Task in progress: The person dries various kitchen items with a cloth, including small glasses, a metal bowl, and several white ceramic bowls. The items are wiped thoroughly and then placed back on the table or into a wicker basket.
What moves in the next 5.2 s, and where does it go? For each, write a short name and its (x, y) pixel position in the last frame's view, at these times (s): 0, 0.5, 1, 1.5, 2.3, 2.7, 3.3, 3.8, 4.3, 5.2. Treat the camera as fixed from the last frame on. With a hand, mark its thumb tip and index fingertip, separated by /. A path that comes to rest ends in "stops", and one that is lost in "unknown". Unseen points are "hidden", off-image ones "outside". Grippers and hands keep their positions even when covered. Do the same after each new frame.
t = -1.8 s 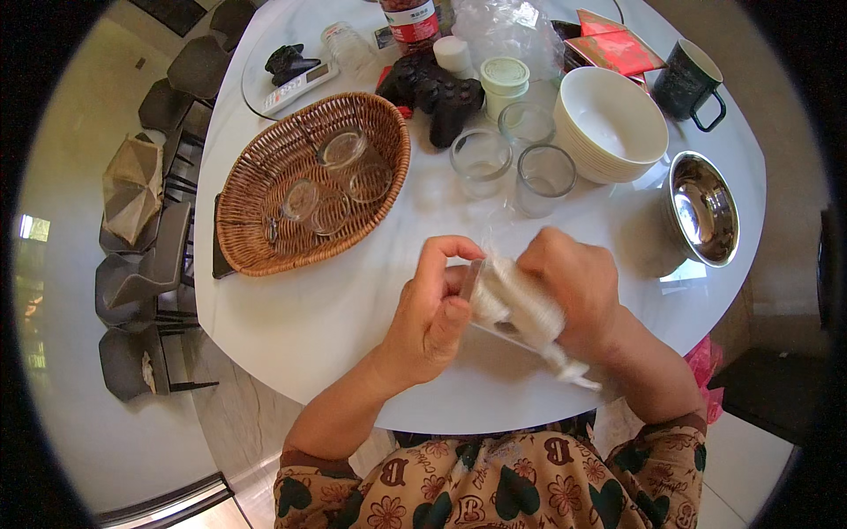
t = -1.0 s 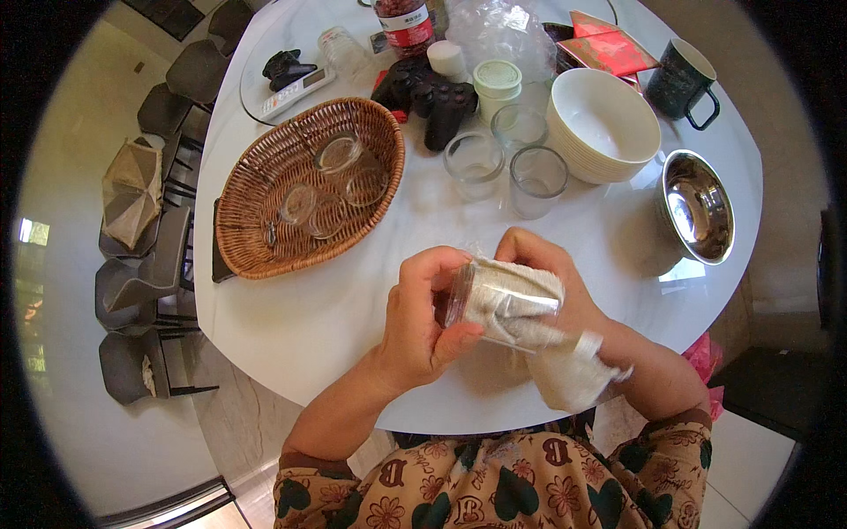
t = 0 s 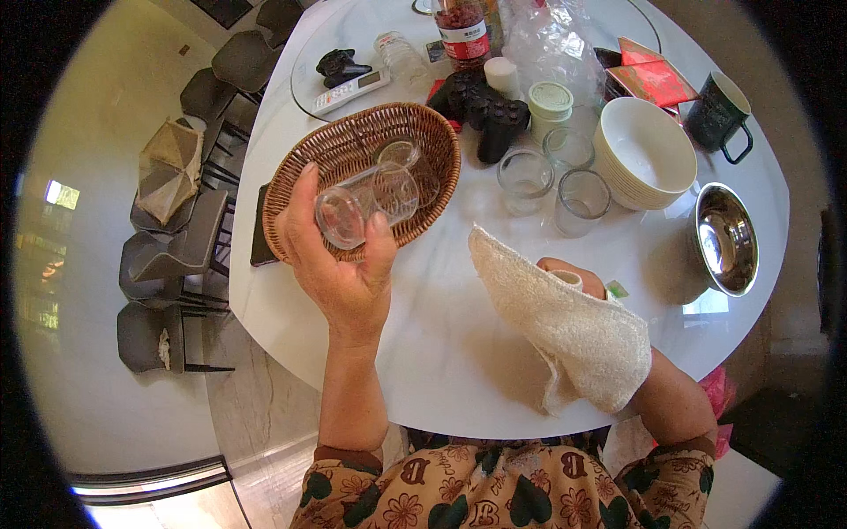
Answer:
white cloth: (569, 324) (523, 328) (522, 271) (517, 288) (590, 275) (544, 294) (549, 301) (551, 307) (567, 308) (532, 342)
small clear glass: (364, 208) (377, 195) (380, 199) stops
small clear glass: (525, 180) (525, 180) (525, 180) (522, 229) (497, 262) (525, 301) (541, 312) (535, 321) (537, 316) (403, 191)
left hand: (382, 213)/(314, 175) (390, 204)/(365, 175) (411, 208)/(381, 179) (476, 248)/(470, 205) (456, 227)/(490, 240) (531, 292)/(525, 273) (522, 311)/(510, 268) (522, 330)/(511, 281) (530, 348)/(513, 275) (425, 212)/(365, 177)
right hand: (532, 308)/(525, 289) (522, 326)/(533, 297) (554, 265)/(523, 202) (536, 271)/(522, 243) (563, 276)/(588, 219) (536, 305)/(539, 262) (521, 312)/(533, 266) (518, 322)/(523, 259) (520, 323)/(531, 250) (509, 348)/(509, 289)

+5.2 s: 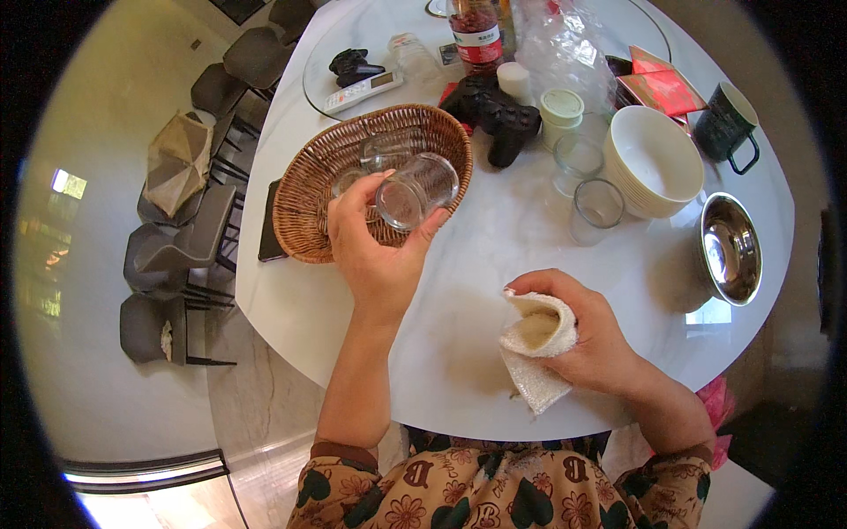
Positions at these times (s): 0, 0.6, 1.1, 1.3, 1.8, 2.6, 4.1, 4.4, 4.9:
white cloth: (537, 344) (582, 256) (577, 256) (582, 260) (618, 288) (564, 282) (579, 310) (583, 308) (571, 319)
small clear glass: (416, 192) (412, 177) (424, 170) (419, 162) stops
small clear glass with grey rim: (596, 212) (596, 212) (594, 209) (595, 210) (516, 255) (544, 304) (543, 309) (554, 308) (544, 322)
left hand: (437, 214)/(379, 177) (427, 199)/(402, 148) (427, 192)/(410, 155) (440, 210)/(415, 165) (477, 231)/(522, 256) (538, 291)/(538, 282) (535, 326)/(517, 278) (544, 342)/(522, 267) (526, 342)/(505, 281)
right hand: (515, 350)/(517, 291) (600, 258)/(593, 210) (599, 252)/(588, 218) (593, 257)/(588, 222) (587, 289)/(602, 242) (568, 271)/(596, 206) (555, 298)/(571, 256) (552, 306)/(571, 273) (528, 326)/(552, 290)

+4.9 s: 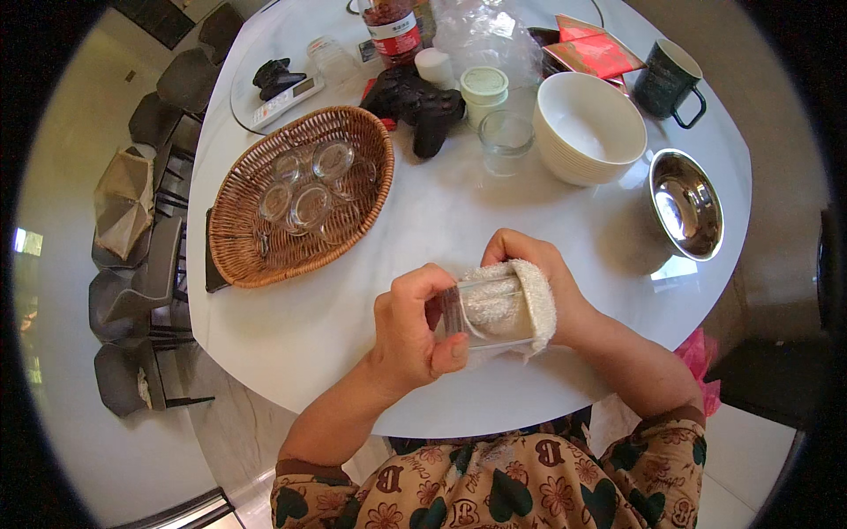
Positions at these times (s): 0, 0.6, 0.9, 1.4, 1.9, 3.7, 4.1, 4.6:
white cloth: (520, 304) (521, 302) (505, 317) (499, 314) (513, 301) (504, 276) (492, 225) (487, 335)
small clear glass with grey rim: (486, 315) (483, 305) (479, 313) (470, 302) (480, 291) (255, 242) stops
small clear glass: (506, 142) (506, 142) (506, 142) (506, 142) (506, 142) (506, 142) (493, 144) (432, 273)
left hand: (471, 339)/(439, 277) (487, 349)/(448, 262) (475, 317)/(455, 264) (477, 298)/(458, 259) (478, 314)/(462, 250) (400, 253)/(379, 231) (444, 271)/(439, 253) (398, 234)/(460, 233)
right hand: (475, 319)/(494, 277) (476, 308)/(493, 275) (487, 305)/(501, 276) (489, 297)/(508, 274) (485, 296)/(512, 260) (495, 271)/(509, 219) (525, 209)/(494, 144) (472, 329)/(449, 262)

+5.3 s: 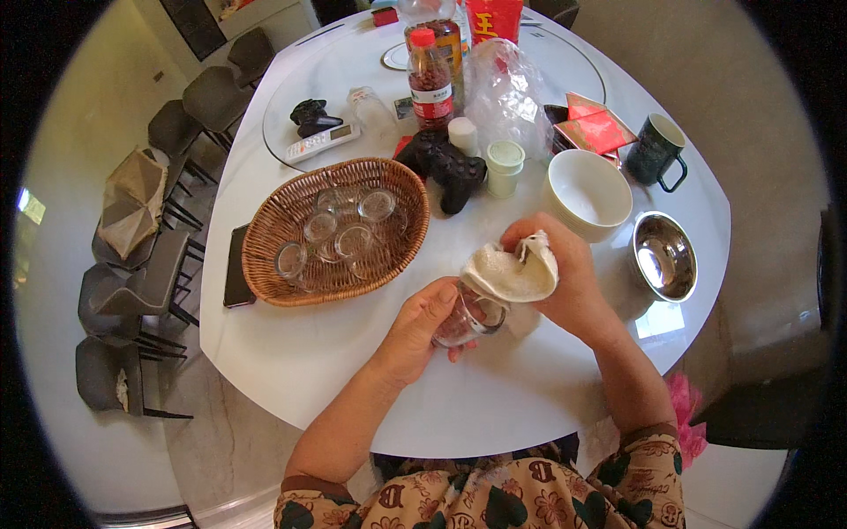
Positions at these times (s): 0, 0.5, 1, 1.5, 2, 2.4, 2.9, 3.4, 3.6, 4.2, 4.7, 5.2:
white cloth: (513, 272) (493, 275) (482, 312) (467, 306) (481, 320) (506, 314) (503, 326) (506, 338) (488, 308) (540, 268) (513, 310) (521, 266)
small clear glass: (470, 313) (471, 322) (464, 331) (461, 328) (458, 325) (487, 312) (487, 313) (486, 312) (463, 309) (443, 285) (443, 292) (448, 300)
left hand: (446, 282)/(478, 291) (447, 282)/(476, 300) (464, 292)/(478, 304) (446, 315)/(464, 297) (445, 292)/(460, 298) (464, 317)/(456, 275) (471, 329)/(447, 271) (475, 340)/(450, 273) (465, 301)/(457, 275) (461, 325)/(397, 255) (468, 337)/(417, 256) (474, 319)/(445, 274)
right hand: (503, 287)/(511, 244) (493, 307)/(500, 266) (486, 310)/(481, 283) (490, 308)/(497, 291) (485, 315)/(491, 296) (473, 302)/(476, 287) (465, 315)/(460, 292) (468, 303)/(452, 286) (476, 309)/(492, 286) (531, 250)/(504, 234) (491, 304)/(471, 283) (495, 304)/(490, 258)

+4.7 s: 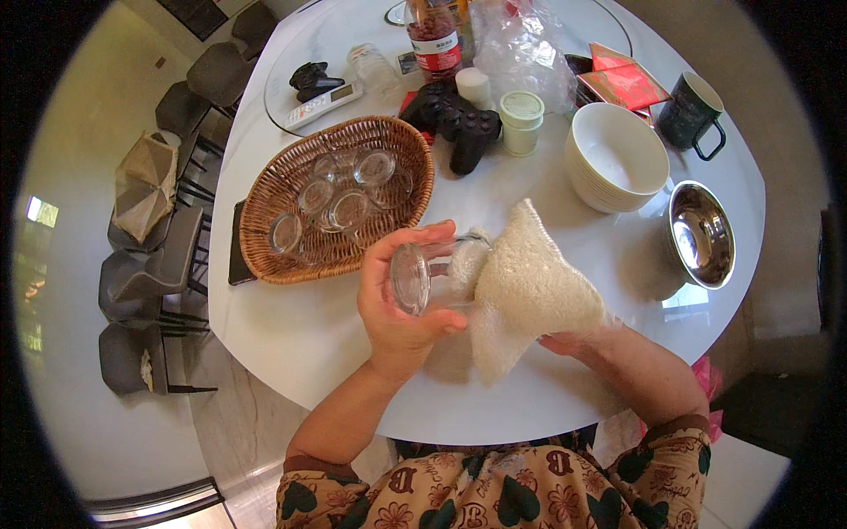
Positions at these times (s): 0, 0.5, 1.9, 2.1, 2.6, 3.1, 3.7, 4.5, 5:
white cloth: (529, 291) (539, 238) (474, 244) (467, 249) (474, 257) (504, 227) (508, 236) (516, 214) (530, 222)
small clear glass: (439, 274) (452, 276) (476, 306) (466, 305) (478, 295) (495, 302) (472, 278) (487, 279) (490, 281)
left hand: (473, 325)/(416, 225) (486, 295)/(451, 245) (461, 270)/(470, 244) (461, 270)/(474, 250) (502, 306)/(484, 247) (497, 308)/(486, 251) (503, 304)/(463, 229) (495, 307)/(479, 242) (490, 317)/(468, 242)
right hand: (503, 284)/(481, 257) (508, 283)/(503, 227) (486, 278)/(482, 215) (479, 294)/(480, 221) (483, 279)/(488, 218) (501, 269)/(492, 241) (490, 276)/(486, 227) (500, 253)/(494, 226) (522, 222)/(512, 220)

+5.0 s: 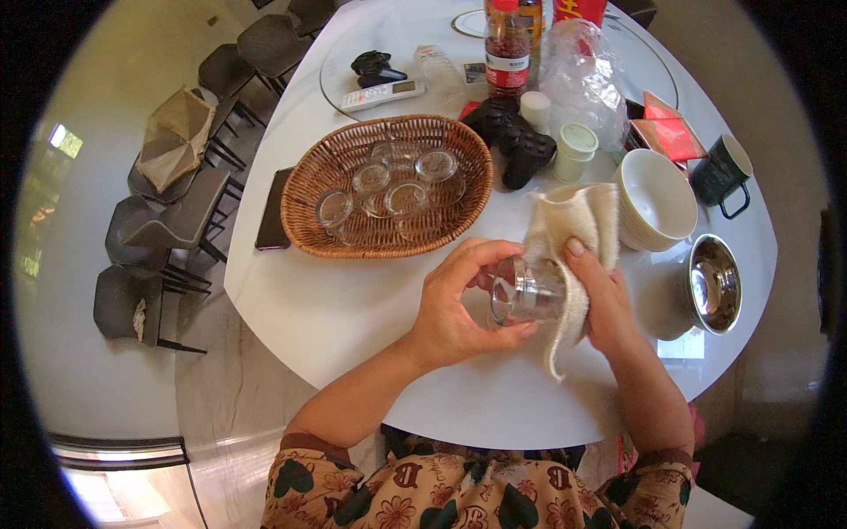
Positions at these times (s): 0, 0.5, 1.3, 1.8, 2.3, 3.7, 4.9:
white cloth: (572, 245) (512, 231) (450, 340) (448, 339) (456, 335) (741, 378) (644, 251)
small clear glass: (527, 291) (323, 211) (284, 165) (336, 171) (327, 177) stops
stainless steel bowl: (712, 284) (712, 284) (712, 284) (712, 284) (712, 284) (712, 284) (578, 291)
left hand: (524, 324)/(520, 250) (313, 219)/(276, 182) (309, 170)/(272, 137) (328, 171)/(341, 164) (272, 159)/(299, 122) (543, 316)/(559, 313) (536, 282)/(554, 253)
right hand: (567, 243)/(555, 240) (525, 276)/(516, 231) (466, 386)/(433, 361) (461, 386)/(430, 363) (453, 381)/(432, 357) (748, 383)/(749, 374) (647, 258)/(647, 236)

